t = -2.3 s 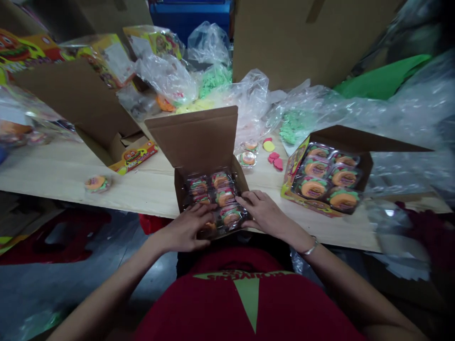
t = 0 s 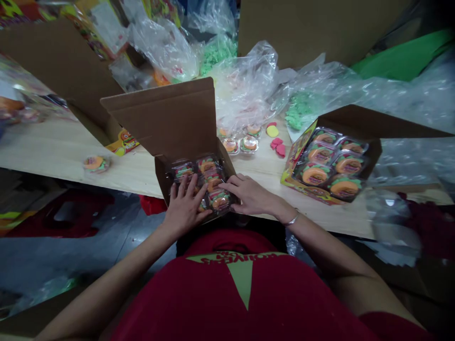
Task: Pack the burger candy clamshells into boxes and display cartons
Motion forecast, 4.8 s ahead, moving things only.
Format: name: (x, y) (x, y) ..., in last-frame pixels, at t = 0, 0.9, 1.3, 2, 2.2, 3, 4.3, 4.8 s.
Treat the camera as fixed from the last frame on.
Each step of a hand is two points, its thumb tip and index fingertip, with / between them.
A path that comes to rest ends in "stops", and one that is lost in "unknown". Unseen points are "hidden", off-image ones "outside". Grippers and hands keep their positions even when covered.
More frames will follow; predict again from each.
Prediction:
burger candy clamshell: (249, 144) (249, 144) (244, 153) (198, 148) (200, 159) stops
burger candy clamshell: (252, 130) (252, 130) (252, 130) (252, 130) (252, 130) (250, 136) (178, 165) (175, 169)
left hand: (209, 209)/(207, 185) (214, 208)/(211, 178) (212, 212)/(212, 181) (213, 210)/(210, 180) (212, 209)/(209, 180) (211, 210)/(209, 180) (217, 214)/(211, 180) (217, 212)/(210, 181)
right hand: (230, 206)/(219, 188) (236, 177)/(231, 173) (240, 151)/(245, 144) (206, 156)/(201, 143) (203, 160)/(198, 154) (248, 143)/(250, 132) (183, 174)/(173, 157) (184, 171)/(177, 162)

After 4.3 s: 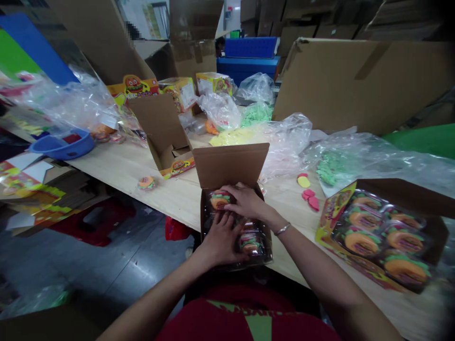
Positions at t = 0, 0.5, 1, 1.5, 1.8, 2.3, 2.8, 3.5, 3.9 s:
burger candy clamshell: hidden hidden hidden hidden hidden hidden (263, 190) (251, 212) (247, 212)
left hand: (250, 260)/(247, 219) (249, 257)/(246, 220) (250, 257)/(245, 220) (249, 257)/(245, 221) (249, 257)/(245, 221) (249, 257)/(245, 220) (249, 255)/(241, 213) (250, 250)/(237, 212) (252, 252)/(234, 209)
right hand: (224, 208)/(218, 191) (224, 205)/(220, 196) (225, 203)/(221, 195) (226, 202)/(221, 195) (227, 203)/(223, 198) (236, 199)/(231, 190) (257, 192)/(260, 190) (257, 215)/(256, 195) (255, 213)/(244, 203)

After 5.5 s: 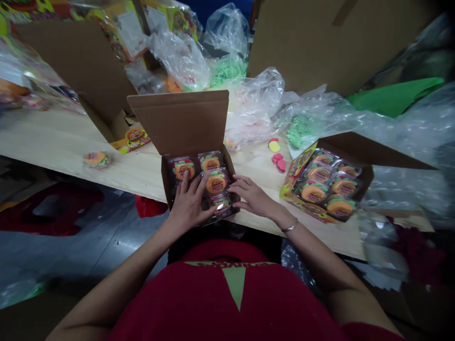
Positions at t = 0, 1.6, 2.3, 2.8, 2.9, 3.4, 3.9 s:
cardboard display carton of burger candies: (193, 161) (197, 170) (195, 165) (192, 158) (192, 157) (162, 156) (165, 156)
burger candy clamshell: (96, 160) (91, 160) (182, 185) (186, 182) (188, 181) (160, 171) (160, 171)
burger candy clamshell: hidden hidden hidden (230, 142) (230, 142) (230, 142) (226, 155)
left hand: (217, 206)/(207, 175) (101, 159)/(89, 166) (183, 193)/(182, 178) (197, 212)/(191, 180) (193, 218)/(185, 184) (162, 216)/(162, 196) (163, 218)/(166, 199)
right hand: (233, 204)/(226, 190) (231, 204)/(227, 196) (232, 204)/(227, 194) (226, 209)/(227, 189) (225, 209)/(224, 191) (228, 156)/(224, 158) (226, 150)/(226, 149)

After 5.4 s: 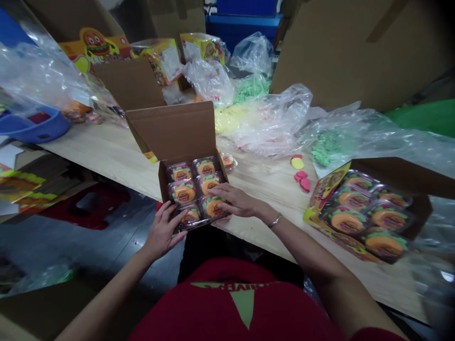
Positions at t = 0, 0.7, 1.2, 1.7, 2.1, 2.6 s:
cardboard display carton of burger candies: (187, 169) (189, 167) (186, 169) (210, 163) (211, 168) (228, 165)
burger candy clamshell: (227, 161) (225, 163) (253, 178) (197, 202) (204, 211) (218, 207)
left hand: (184, 229)/(186, 212) (182, 233)/(184, 213) (184, 221)/(167, 202) (189, 212)/(186, 194) (195, 214)/(191, 195) (206, 210)/(202, 189)
right hand: (215, 209)/(205, 194) (223, 168)/(225, 161) (244, 180)/(248, 169) (190, 214)/(188, 194) (206, 215)/(196, 205) (222, 210)/(216, 199)

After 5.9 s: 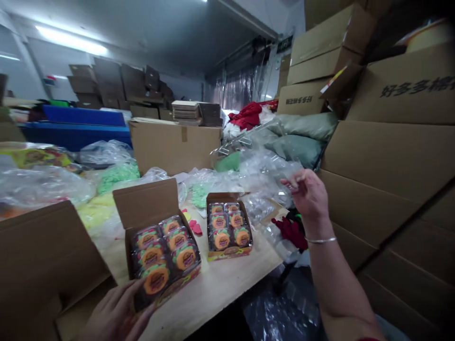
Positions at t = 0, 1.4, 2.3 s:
cardboard display carton of burger candies: (156, 242) (143, 242) (143, 242)
empty cardboard display carton: (50, 279) outside outside
clear plastic insert tray: (257, 161) outside outside
left hand: (147, 301)/(150, 278) outside outside
right hand: (304, 173)/(300, 183) (43, 312)/(50, 282) outside

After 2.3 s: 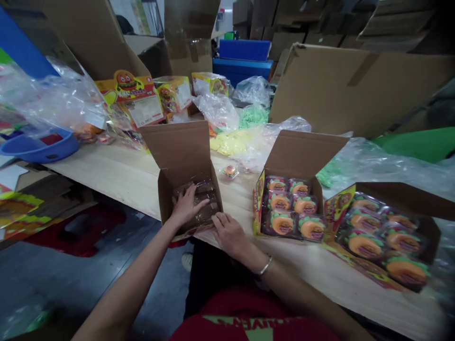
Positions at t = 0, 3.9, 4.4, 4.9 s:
empty cardboard display carton: (185, 182) (229, 205) stops
burger candy clamshell: hidden (169, 181) (220, 201) (223, 204)
burger candy clamshell: (230, 171) (261, 144) (262, 283) (254, 287)
clear plastic insert tray: (197, 204) (228, 232) stops
left hand: (207, 200)/(197, 184) (173, 181)/(160, 179) (220, 205)/(221, 198) (223, 207)/(226, 202)
right hand: (216, 228)/(211, 218) (265, 147)/(265, 124) (268, 314)/(261, 250) (279, 311)/(256, 260)

